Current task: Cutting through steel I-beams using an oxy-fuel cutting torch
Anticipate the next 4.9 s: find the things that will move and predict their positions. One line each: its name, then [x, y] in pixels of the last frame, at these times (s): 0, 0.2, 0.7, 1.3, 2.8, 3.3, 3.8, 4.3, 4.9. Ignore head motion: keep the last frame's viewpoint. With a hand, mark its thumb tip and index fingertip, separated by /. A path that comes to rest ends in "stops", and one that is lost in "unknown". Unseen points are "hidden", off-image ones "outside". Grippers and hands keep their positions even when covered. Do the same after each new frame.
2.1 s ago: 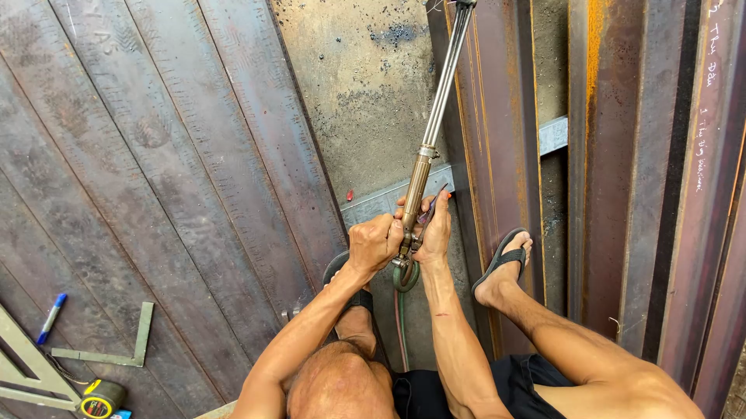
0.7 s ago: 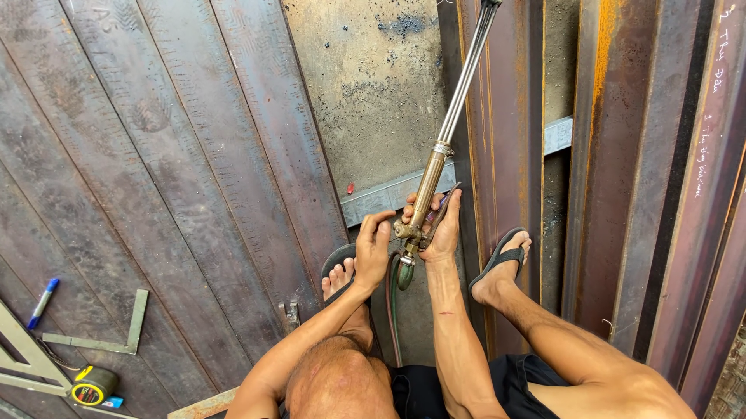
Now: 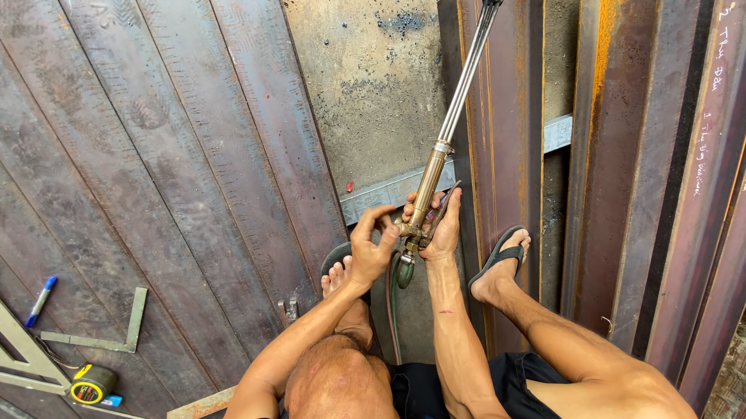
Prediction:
brass and steel cutting torch: [442, 148] [440, 151] [439, 143] [424, 184] [433, 132] [435, 134] [427, 130] [448, 116] [469, 87]
lighter with orange top: [442, 207] [449, 200] [285, 206] [59, 215] stops
left hand: [397, 225]/[395, 207] [443, 217]/[438, 193] [500, 189]/[504, 183] [440, 167]/[419, 155] [430, 95]/[448, 105] [435, 101]/[440, 109] [424, 89]/[433, 106] [442, 77]/[443, 86] [466, 36]/[486, 38]
right hand: [461, 192]/[433, 206] [460, 198]/[440, 210] [460, 214]/[437, 205] [421, 225]/[430, 211] [422, 163]/[442, 151] [421, 163]/[444, 150] [411, 161]/[430, 149] [443, 157]/[451, 138] [480, 162]/[453, 169]

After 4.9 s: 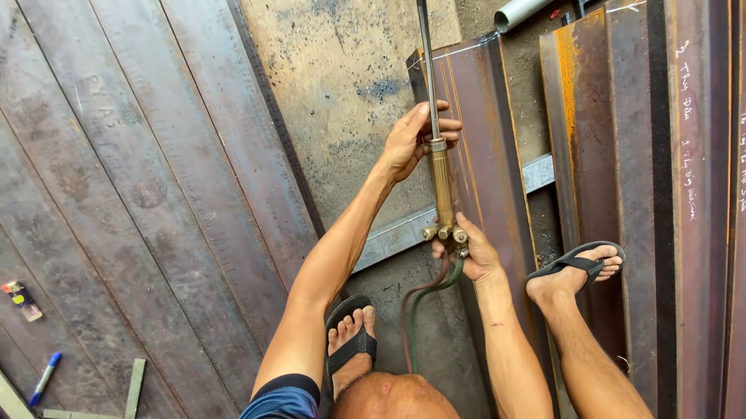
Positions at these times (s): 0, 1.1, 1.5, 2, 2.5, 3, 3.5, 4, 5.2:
brass and steel cutting torch: [437, 145] [364, 129] [385, 159] [365, 185] [356, 169] [388, 208] [394, 202] [407, 195] [409, 182]
red and green twin gas hose: [410, 305] [416, 262] [492, 299] [460, 344] [513, 323] [460, 377] stops
left hand: [426, 105]/[446, 104] [346, 85]/[357, 99] [369, 126]/[370, 135] [360, 154]/[358, 160] [343, 137]/[339, 146] [382, 177]/[379, 184] [381, 173]/[381, 181] [394, 161]/[402, 170] [415, 147]/[429, 148]
right hand: [457, 212]/[433, 219] [411, 270]/[405, 263] [458, 286]/[458, 289] [449, 355]/[450, 357] [488, 325]/[482, 313] [431, 261]/[448, 228] [381, 247]/[410, 202] [405, 231]/[420, 199] [401, 215]/[421, 182]

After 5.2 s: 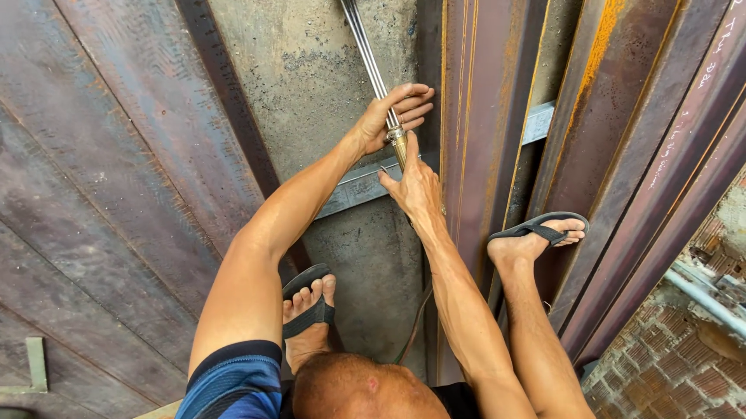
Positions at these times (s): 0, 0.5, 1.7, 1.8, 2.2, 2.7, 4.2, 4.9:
left hand: [410, 85]/[427, 86] [417, 84]/[447, 95] stops

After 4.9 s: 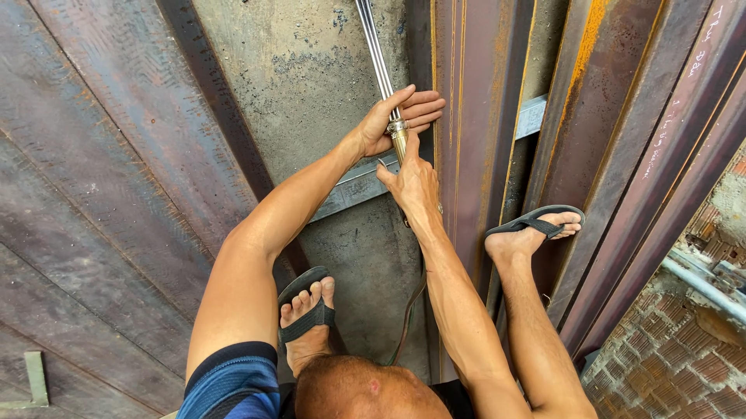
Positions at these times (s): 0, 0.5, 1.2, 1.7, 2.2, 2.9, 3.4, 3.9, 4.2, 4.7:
brass and steel cutting torch: [396, 126] [396, 126] [409, 149] [425, 150] [424, 142] [394, 174] [389, 131] [378, 120] stops
left hand: [411, 84]/[438, 92] [410, 85]/[437, 93] [256, 256]/[242, 237] [275, 259]/[219, 237] [271, 259]/[207, 237] [375, 166]/[383, 154] [370, 87]/[377, 85] [407, 94]/[360, 61] [404, 91]/[358, 66] [422, 96]/[389, 79]
right hand: [379, 168]/[407, 133] [378, 168]/[407, 133] [384, 186]/[420, 148] [404, 188]/[437, 145] [398, 180]/[435, 137] [378, 206]/[404, 170] [379, 165]/[401, 130] [361, 157]/[387, 130] [362, 155]/[386, 134] [366, 156]/[389, 136]

